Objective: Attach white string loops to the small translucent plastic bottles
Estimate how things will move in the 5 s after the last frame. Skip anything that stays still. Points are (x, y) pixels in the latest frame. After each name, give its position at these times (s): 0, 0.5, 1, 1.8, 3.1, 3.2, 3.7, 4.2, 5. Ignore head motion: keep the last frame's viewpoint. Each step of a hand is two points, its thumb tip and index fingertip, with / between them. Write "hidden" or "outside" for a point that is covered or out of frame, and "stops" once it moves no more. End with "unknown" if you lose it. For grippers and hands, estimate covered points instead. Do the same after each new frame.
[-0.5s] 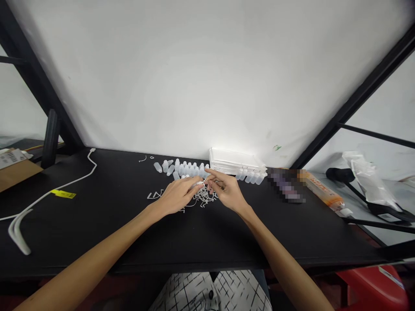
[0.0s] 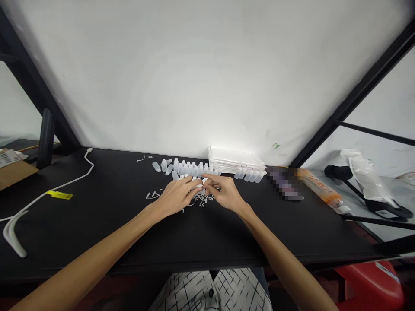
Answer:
small translucent plastic bottle: (200, 182) (198, 184) (235, 176) (267, 176) stops
small translucent plastic bottle: hidden hidden hidden hidden (216, 176) (219, 173) (194, 183) (196, 186) (196, 186)
white string loop: (205, 181) (204, 181) (240, 166) (269, 168) hidden hidden hidden hidden hidden
white string loop: hidden hidden hidden hidden hidden hidden hidden (219, 184) (205, 181)
left hand: (200, 186)/(200, 187) (202, 185)/(206, 183) (201, 185)/(202, 174) (193, 182)/(193, 180) (188, 180)/(190, 177) (190, 179)/(192, 175) (201, 185)/(199, 180) (200, 187)/(201, 181) (202, 189)/(204, 183)
right hand: (206, 185)/(197, 176) (206, 182)/(203, 179) (239, 161)/(239, 167) (273, 167)/(272, 169) (221, 171)/(219, 171) (224, 168)/(223, 169) (211, 176)/(206, 175) (221, 187)/(219, 188) (205, 184)/(205, 184)

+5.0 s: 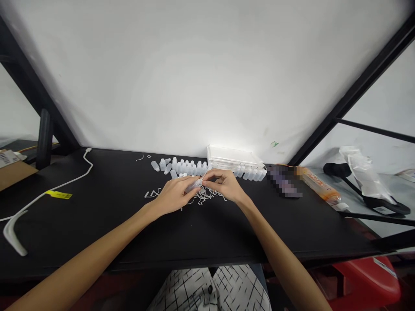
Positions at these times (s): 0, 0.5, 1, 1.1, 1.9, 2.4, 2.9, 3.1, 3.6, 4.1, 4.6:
small translucent plastic bottle: (194, 185) (194, 186) (195, 187) (194, 188) (196, 181) (197, 180) (197, 182) (197, 182) (197, 177) (197, 180) (197, 182)
left hand: (200, 187)/(202, 182) (201, 188)/(200, 188) (201, 192)/(201, 188) (201, 191)/(201, 187) (200, 181)/(204, 178) (199, 183)/(204, 176) (197, 185)/(205, 177) (195, 184)/(206, 177) (196, 177)/(201, 171) (197, 182)/(201, 179) (198, 186)/(202, 179)

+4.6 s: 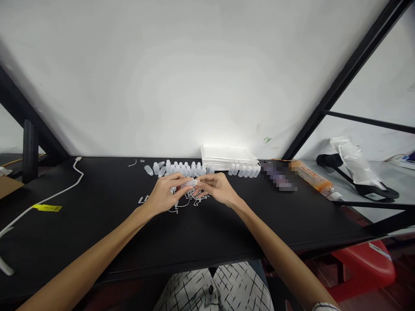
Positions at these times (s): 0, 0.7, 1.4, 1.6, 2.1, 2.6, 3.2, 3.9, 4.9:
small translucent plastic bottle: (191, 183) (189, 182) (182, 179) (181, 178) (182, 179) (181, 179) (184, 184) (187, 189) (189, 189)
white string loop: (197, 181) (195, 180) (190, 189) (199, 179) hidden hidden (194, 180) (192, 186) (191, 187)
left hand: (192, 187)/(196, 180) (190, 185)/(192, 179) (193, 180)/(188, 186) (193, 179)/(182, 187) (191, 180)/(179, 187) (189, 179)/(180, 186) (191, 185)/(182, 191) (191, 191)/(189, 195) (188, 191)/(188, 193)
right hand: (196, 184)/(191, 184) (197, 181)/(193, 180) (189, 191)/(187, 195) (202, 177)/(200, 180) (215, 171)/(213, 168) (200, 181)/(193, 177) (196, 178)/(194, 177) (190, 188)/(189, 187) (191, 184)/(195, 194)

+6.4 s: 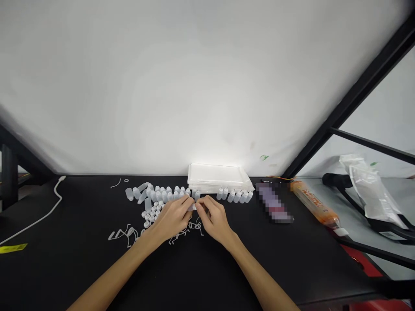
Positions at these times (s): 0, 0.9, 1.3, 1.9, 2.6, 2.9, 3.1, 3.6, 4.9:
small translucent plastic bottle: (191, 207) (191, 207) (191, 209) (192, 209) (181, 209) (185, 210) stops
white string loop: (195, 206) (195, 207) (198, 206) (203, 199) (192, 206) (197, 205) stops
left hand: (189, 206)/(190, 212) (190, 214)/(192, 213) (192, 210)/(195, 209) (192, 207)/(197, 209) (184, 201)/(188, 206) (189, 203)/(192, 205) (192, 205)/(193, 206) stops
right hand: (198, 205)/(198, 212) (196, 210)/(198, 220) (199, 204)/(205, 217) (209, 194)/(204, 201) (194, 207)/(195, 205) (201, 202)/(202, 199) (201, 203)/(200, 199) stops

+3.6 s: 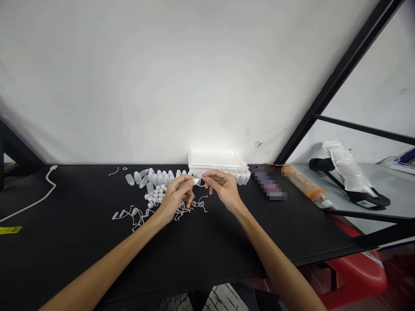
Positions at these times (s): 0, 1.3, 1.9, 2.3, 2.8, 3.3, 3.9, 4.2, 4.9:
small translucent plastic bottle: (194, 181) (191, 182) (191, 186) (190, 183) (227, 169) (247, 179) (247, 183) stops
white string loop: (202, 182) (201, 182) (198, 187) (199, 184) (238, 165) (257, 175) (255, 179) (255, 179) hidden
left hand: (196, 180)/(197, 182) (197, 180)/(197, 182) (198, 186)/(199, 188) (196, 182)/(199, 181) (186, 182)/(191, 175) (190, 182)/(191, 182) (192, 181)/(195, 178) (197, 183)/(197, 176) (186, 172)/(186, 173)
right hand: (204, 177)/(202, 177) (204, 178)/(202, 178) (199, 184)/(198, 186) (201, 180)/(200, 181) (240, 165)/(239, 165) (257, 171)/(257, 172) (255, 176)/(253, 177) (257, 170)/(256, 172) (198, 199)/(198, 199)

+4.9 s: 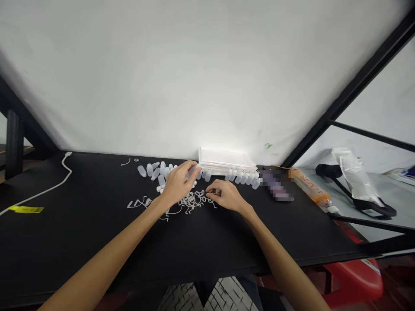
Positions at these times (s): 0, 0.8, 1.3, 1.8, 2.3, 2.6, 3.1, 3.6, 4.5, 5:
small translucent plastic bottle: (193, 170) (200, 177) (204, 181) (204, 182) (205, 183) (203, 183) (206, 184) (204, 185) stops
white string loop: (207, 194) (214, 178) (213, 180) (212, 181) (213, 181) (212, 181) (210, 183) (208, 184) stops
left hand: (199, 168)/(198, 169) (205, 177)/(204, 177) (211, 183)/(211, 181) (210, 184)/(210, 185) (212, 185)/(212, 186) (211, 183)/(212, 183) (209, 179)/(205, 191) (208, 176)/(197, 192) (205, 175)/(201, 189) (204, 176)/(200, 188)
right hand: (207, 195)/(206, 195) (216, 179)/(216, 180) (214, 184)/(212, 181) (213, 183)/(210, 181) (212, 185)/(209, 179) (214, 181)/(207, 177) (211, 186)/(207, 182) (209, 187)/(204, 181) (206, 189)/(203, 185) (206, 190)/(203, 186)

